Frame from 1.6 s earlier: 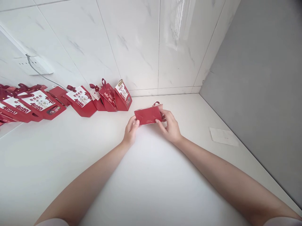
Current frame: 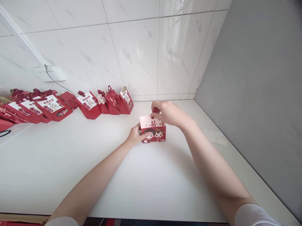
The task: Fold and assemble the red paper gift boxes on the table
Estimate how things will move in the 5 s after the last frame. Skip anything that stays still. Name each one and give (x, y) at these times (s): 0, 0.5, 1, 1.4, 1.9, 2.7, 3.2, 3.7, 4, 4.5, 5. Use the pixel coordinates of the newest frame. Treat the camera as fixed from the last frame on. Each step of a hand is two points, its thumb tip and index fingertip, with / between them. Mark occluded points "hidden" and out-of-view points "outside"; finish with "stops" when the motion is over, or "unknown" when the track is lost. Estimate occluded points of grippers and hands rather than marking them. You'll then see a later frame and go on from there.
red gift box with cartoon couple faces and pale pink top: (153, 129) (154, 131) (151, 134) (149, 136) (150, 135) (150, 136) (150, 136) (150, 140) (151, 140) (152, 140) (154, 137)
left hand: (152, 133)/(148, 124) (151, 135)/(149, 125) (151, 123)/(150, 122) (149, 124)/(147, 128) (149, 124)/(147, 127) (149, 125)/(149, 126) (148, 126)/(150, 125) (152, 128)/(150, 129) (153, 133)/(142, 134) (153, 134)/(149, 135) (155, 130)/(152, 127)
right hand: (154, 113)/(155, 114) (158, 107)/(155, 110) (154, 119)/(155, 124) (151, 122)/(156, 125) (151, 125)/(154, 124) (152, 122)/(157, 125) (154, 123)/(158, 127) (158, 123)/(148, 117) (163, 121)/(154, 127) (168, 131)/(166, 129) (168, 126)/(164, 125)

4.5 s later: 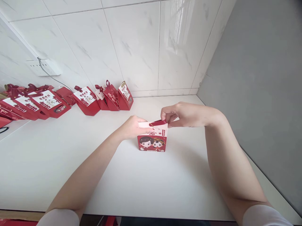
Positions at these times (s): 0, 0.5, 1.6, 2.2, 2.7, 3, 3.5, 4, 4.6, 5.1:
red gift box with cartoon couple faces and pale pink top: (152, 137) (155, 134) (149, 114) (149, 116) (150, 114) (150, 115) (150, 114) (149, 114) (153, 122) (152, 121)
left hand: (153, 131)/(150, 132) (156, 127)/(153, 123) (138, 116)/(142, 114) (138, 118)/(142, 115) (141, 118)/(143, 117) (140, 119)/(143, 119) (140, 118)/(143, 120) (140, 119)/(143, 120) (148, 131)/(148, 119) (143, 122)/(144, 129)
right hand: (170, 128)/(167, 126) (170, 122)/(165, 122) (158, 110)/(151, 112) (158, 122)/(157, 113) (161, 119)/(158, 115) (161, 120)/(158, 116) (160, 120)/(158, 117) (160, 120)/(158, 117) (165, 117)/(164, 112) (156, 128)/(160, 111)

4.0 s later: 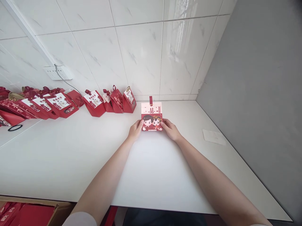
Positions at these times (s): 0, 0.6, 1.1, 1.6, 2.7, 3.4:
red gift box with cartoon couple faces and pale pink top: (151, 117) (155, 124) (153, 123) (155, 125) (151, 121) (151, 120)
left hand: (143, 120)/(145, 122) (150, 131)/(150, 121) (145, 124)/(146, 130) (144, 124)/(145, 133) (151, 129)/(152, 120) (141, 123)/(141, 115)
right hand: (161, 122)/(159, 120) (165, 120)/(165, 115) (157, 129)/(161, 114) (161, 125)/(161, 117) (151, 137)/(150, 121) (154, 129)/(155, 123)

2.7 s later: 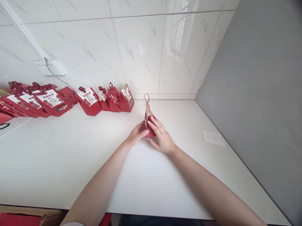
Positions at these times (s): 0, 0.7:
left hand: (149, 130)/(151, 120) (139, 124)/(138, 115)
right hand: (149, 138)/(149, 122) (153, 130)/(153, 124)

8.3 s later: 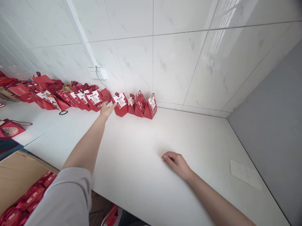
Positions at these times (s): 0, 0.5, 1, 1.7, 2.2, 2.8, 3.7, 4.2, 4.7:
red gift box with white wedding illustration panel: (121, 104) (120, 104) (120, 112) (166, 131) stops
left hand: (117, 107)/(109, 103) (123, 111)/(116, 111) (121, 119)/(120, 118) (156, 132)/(158, 129) (157, 133)/(159, 129) (158, 132)/(160, 126) (158, 132)/(160, 127) (158, 132)/(161, 128) (156, 133)/(158, 129)
right hand: (165, 156)/(163, 163) (164, 154)/(163, 161) (165, 153)/(162, 155) (171, 145)/(172, 134) (172, 145)/(172, 135) (174, 144)/(174, 134) (173, 144)/(175, 134) (173, 144)/(175, 134) (171, 148)/(175, 135)

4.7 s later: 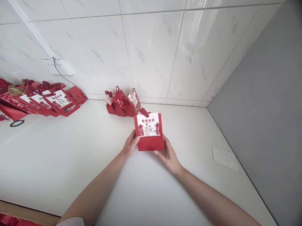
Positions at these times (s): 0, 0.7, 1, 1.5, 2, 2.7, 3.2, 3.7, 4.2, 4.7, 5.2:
red gift box with white wedding illustration panel: (150, 132) (143, 151) (144, 153) (144, 154) (143, 156) (142, 156) (143, 155) (145, 131) stops
left hand: (139, 136)/(142, 129) (145, 143)/(143, 139) (145, 145)/(143, 141) (141, 145)/(141, 144) (140, 146)/(141, 145) (137, 146)/(138, 145) (139, 145)/(136, 145) (135, 134)/(138, 129) (133, 134)/(137, 129) (127, 130)/(134, 126) (129, 129)/(136, 130)
right hand: (157, 150)/(160, 134) (141, 145)/(139, 135) (145, 134)/(145, 135) (146, 146)/(146, 142) (148, 144)/(145, 145) (150, 146)/(145, 144) (144, 144)/(146, 147) (150, 138)/(153, 126) (153, 141)/(152, 131) (187, 141)/(190, 131) (218, 165)/(221, 152)

